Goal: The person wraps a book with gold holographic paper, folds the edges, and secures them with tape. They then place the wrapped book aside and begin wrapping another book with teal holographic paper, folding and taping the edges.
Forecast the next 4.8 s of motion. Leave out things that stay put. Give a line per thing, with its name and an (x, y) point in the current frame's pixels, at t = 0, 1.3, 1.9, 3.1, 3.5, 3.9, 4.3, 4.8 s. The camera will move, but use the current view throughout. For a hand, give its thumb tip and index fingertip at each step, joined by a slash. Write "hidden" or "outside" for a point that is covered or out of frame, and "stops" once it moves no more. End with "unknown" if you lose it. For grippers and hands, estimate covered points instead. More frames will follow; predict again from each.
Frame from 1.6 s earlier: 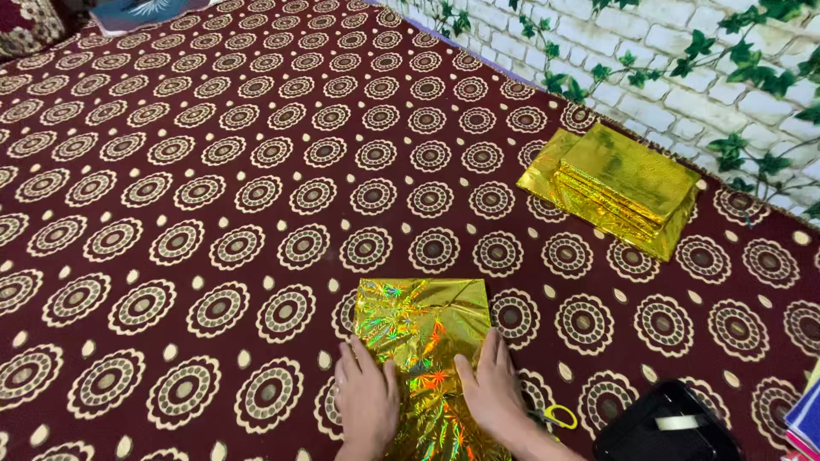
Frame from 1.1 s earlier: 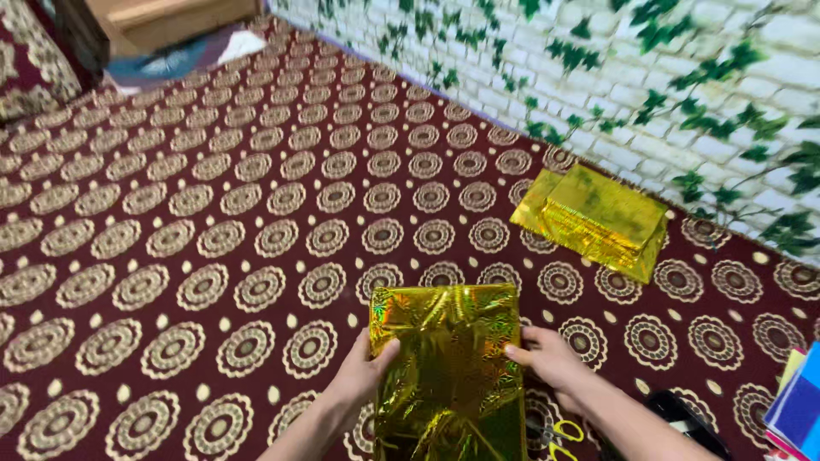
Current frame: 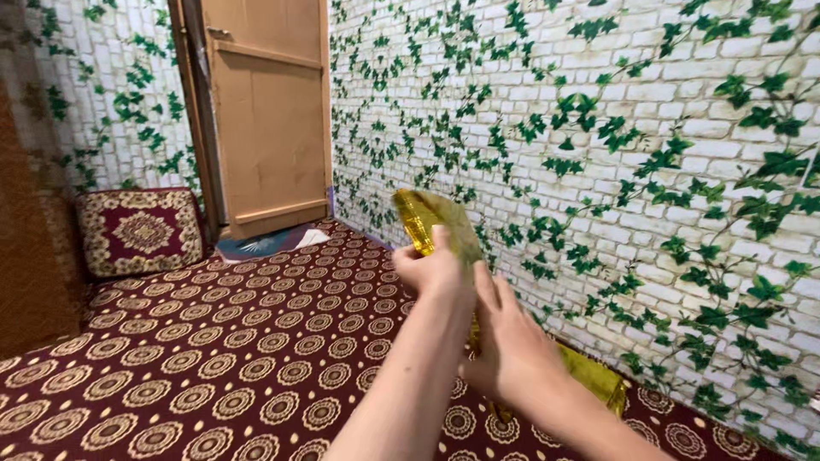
large gold-wrapped book: (442, 237) (531, 264) (539, 308) (614, 317) (545, 336) (524, 328) (519, 331) (529, 343)
stack of small gold-wrapped books: (589, 374) (589, 374) (589, 374) (589, 374) (589, 374) (589, 374) (574, 362) (603, 341)
left hand: (440, 228)/(421, 245) (458, 268)/(462, 274) (482, 282)/(485, 297) (572, 292)/(569, 296) (535, 310)/(506, 317) (520, 321)/(500, 331) (512, 323)/(501, 333) (537, 346)/(522, 356)
right hand: (467, 370)/(492, 268) (595, 260)/(578, 265) (605, 318)/(603, 330) (657, 321)/(641, 326) (611, 374)/(608, 380) (597, 401)/(594, 409) (586, 389)/(602, 420) (636, 364)/(639, 377)

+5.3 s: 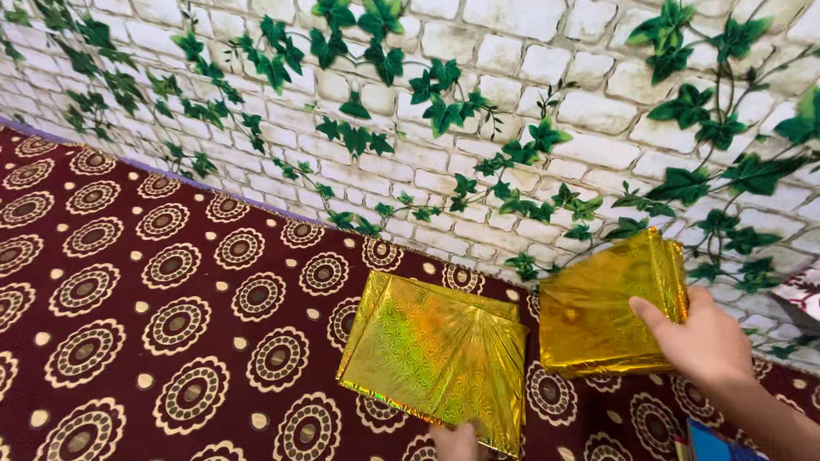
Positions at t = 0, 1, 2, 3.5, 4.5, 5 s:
large gold-wrapped book: (438, 359) (434, 395) (438, 362) (434, 375) stops
stack of small gold-wrapped books: (610, 305) (451, 305) (451, 305) (457, 292) (442, 311) (442, 311)
flat gold-wrapped book: (468, 300) (435, 414) (436, 381) (448, 373) hidden hidden
left hand: (464, 393)/(446, 412) (361, 375)/(358, 364) (360, 355)/(341, 351) (415, 311)/(387, 292) outside unknown
right hand: (635, 302)/(680, 297) (524, 419)/(526, 422) (490, 399)/(518, 358) (493, 343)/(499, 311) outside unknown

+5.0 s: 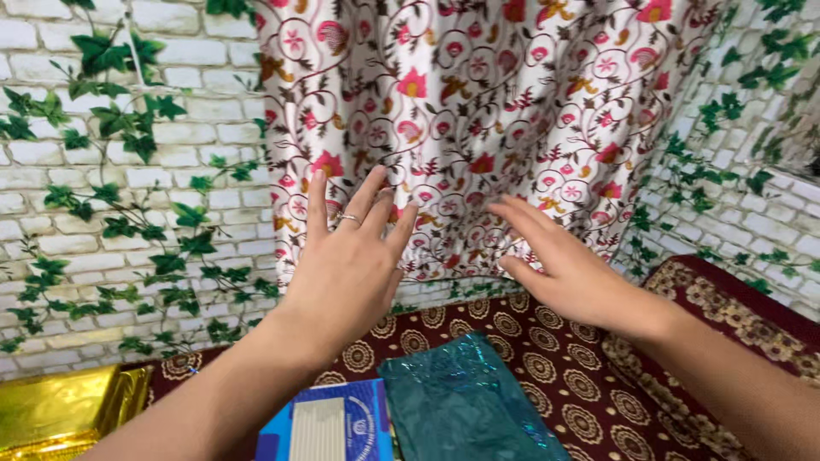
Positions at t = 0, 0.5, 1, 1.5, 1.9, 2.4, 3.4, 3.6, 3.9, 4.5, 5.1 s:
blue university notebook: (331, 426) (331, 426) (331, 426) (331, 426) (331, 426) (404, 440) outside outside outside outside outside
yellow and pink drawing book: (363, 383) (363, 383) (363, 383) (363, 383) (363, 383) (363, 383) (363, 383) (363, 383) (363, 383) (408, 414) outside
left hand: (390, 263)/(405, 203) (447, 309)/(475, 233) outside/(349, 425) outside/(329, 444) outside outside outside outside outside outside outside
right hand: (503, 262)/(491, 208) (560, 342)/(550, 289) (493, 451)/(494, 411) outside/(451, 416) (463, 446)/(441, 422) (460, 441)/(432, 426) (500, 440)/(471, 417) (498, 436)/(470, 414) (503, 432)/(473, 415) (421, 389)/(426, 368) (370, 426)/(357, 420)

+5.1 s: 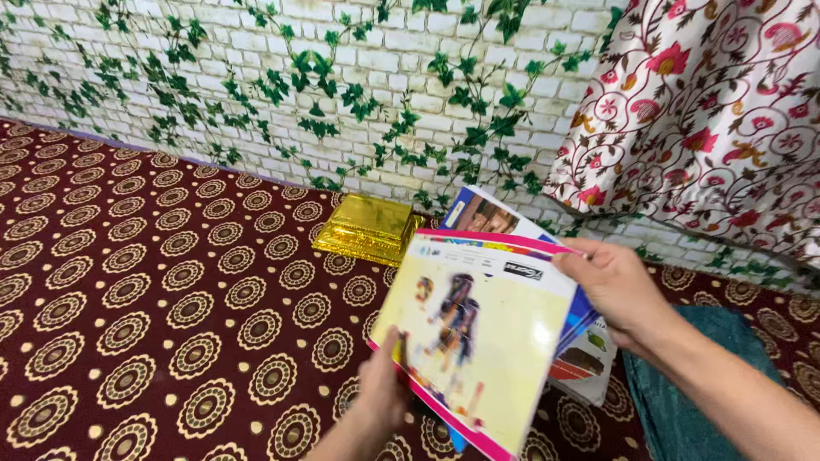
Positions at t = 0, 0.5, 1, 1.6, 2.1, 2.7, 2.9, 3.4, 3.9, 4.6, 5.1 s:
blue university notebook: (500, 224) (506, 388) (340, 331) (378, 342) (393, 336) (394, 344) (403, 342) (479, 336) (570, 315) (594, 325) (600, 331)
yellow and pink drawing book: (471, 333) (440, 329) (408, 355) (575, 307) (568, 318) stops
teal holographic sheet with silver back: (705, 384) (705, 384) (705, 384) (705, 384) (700, 371) (709, 387) (705, 387) (715, 350) outside (770, 400) (742, 398)
left hand: (392, 330)/(413, 345) (379, 329)/(395, 329) (352, 318)/(364, 332) (347, 302)/(308, 269) (367, 298)/(369, 302) (376, 303)/(375, 308) (387, 303)/(387, 309) (455, 293)/(451, 291) (527, 283)/(524, 279) (560, 290)/(554, 287) (571, 300)/(561, 297)
right hand: (557, 260)/(539, 260) (538, 315)/(518, 321) (454, 394)/(451, 388) (619, 330)/(618, 324) (645, 418)/(662, 406) (665, 444)/(677, 437) (665, 426)/(673, 443) (750, 397)/(760, 396) outside (764, 418)/(752, 401) outside/(679, 457)

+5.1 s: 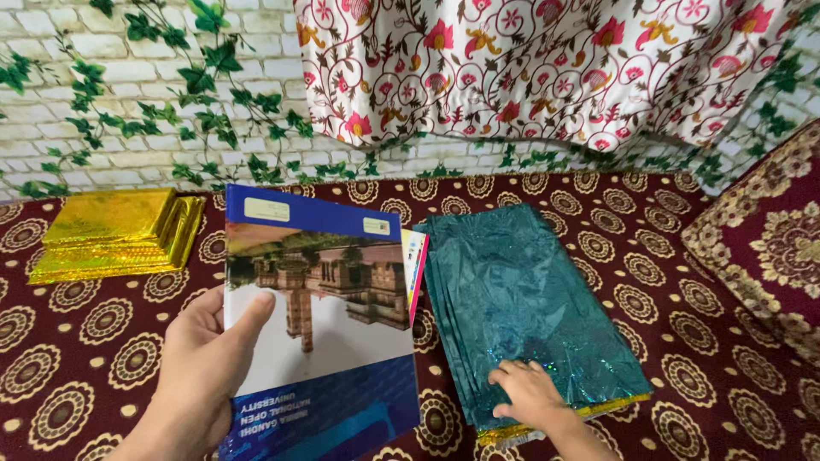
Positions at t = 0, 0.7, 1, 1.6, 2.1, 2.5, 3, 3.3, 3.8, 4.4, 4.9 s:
blue university notebook: (320, 320) (332, 351) (334, 392) (331, 381) (365, 342) stops
teal holographic sheet with silver back: (525, 307) (525, 307) (517, 307) (530, 265) (615, 233) (673, 179) (649, 193) (581, 215) (591, 224) (572, 293) (543, 306)
left hand: (264, 299)/(268, 293) (273, 335)/(282, 327) (279, 397)/(278, 393) (369, 394)/(332, 368) (497, 278)/(490, 249) (539, 247)/(533, 225) (664, 189)/(634, 206) (569, 208)/(575, 216) (523, 236)/(544, 246) (495, 306)/(497, 323) (498, 356)/(501, 362)
right hand: (497, 412)/(494, 383) (495, 400)/(497, 398) (499, 375)/(503, 371) (590, 287)/(592, 281) (754, 161)/(761, 161) outside (674, 181)/(665, 163) (606, 229)/(591, 211) (579, 278)/(579, 245) (639, 311)/(637, 300) (600, 433)/(586, 397)

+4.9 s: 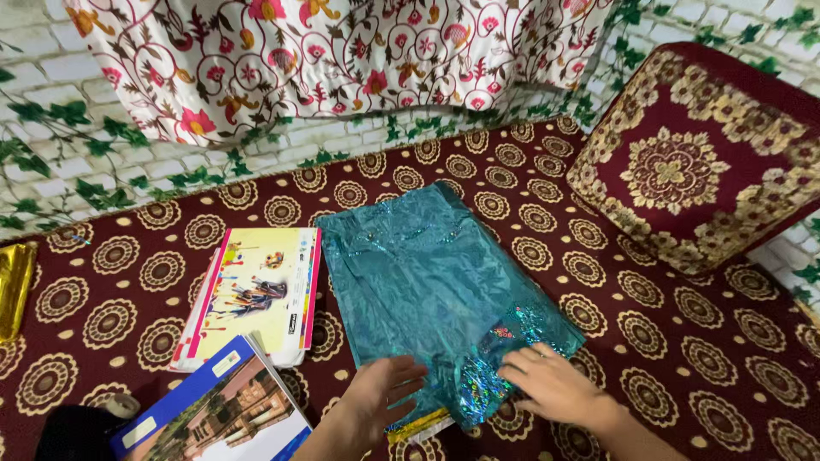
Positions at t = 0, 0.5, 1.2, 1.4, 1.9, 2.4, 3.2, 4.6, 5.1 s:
teal holographic sheet with silver back: (438, 297) (436, 302) (411, 268) (399, 239) (431, 175) (411, 116) outside hidden hidden
pile of teal and gold wrapping sheets: (420, 423) (420, 423) (420, 423) (420, 423) (430, 324) (475, 323) (477, 346) hidden hidden
left hand: (402, 361)/(413, 361) (386, 409)/(395, 402) (406, 291)/(429, 321) (426, 248)/(429, 263) (441, 85)/(442, 119) outside unknown
right hand: (518, 409)/(501, 376) (477, 441)/(472, 415) (445, 324)/(440, 310) (445, 287)/(446, 272) (494, 293)/(512, 234) (592, 316)/(579, 289) (450, 135)/outside unknown

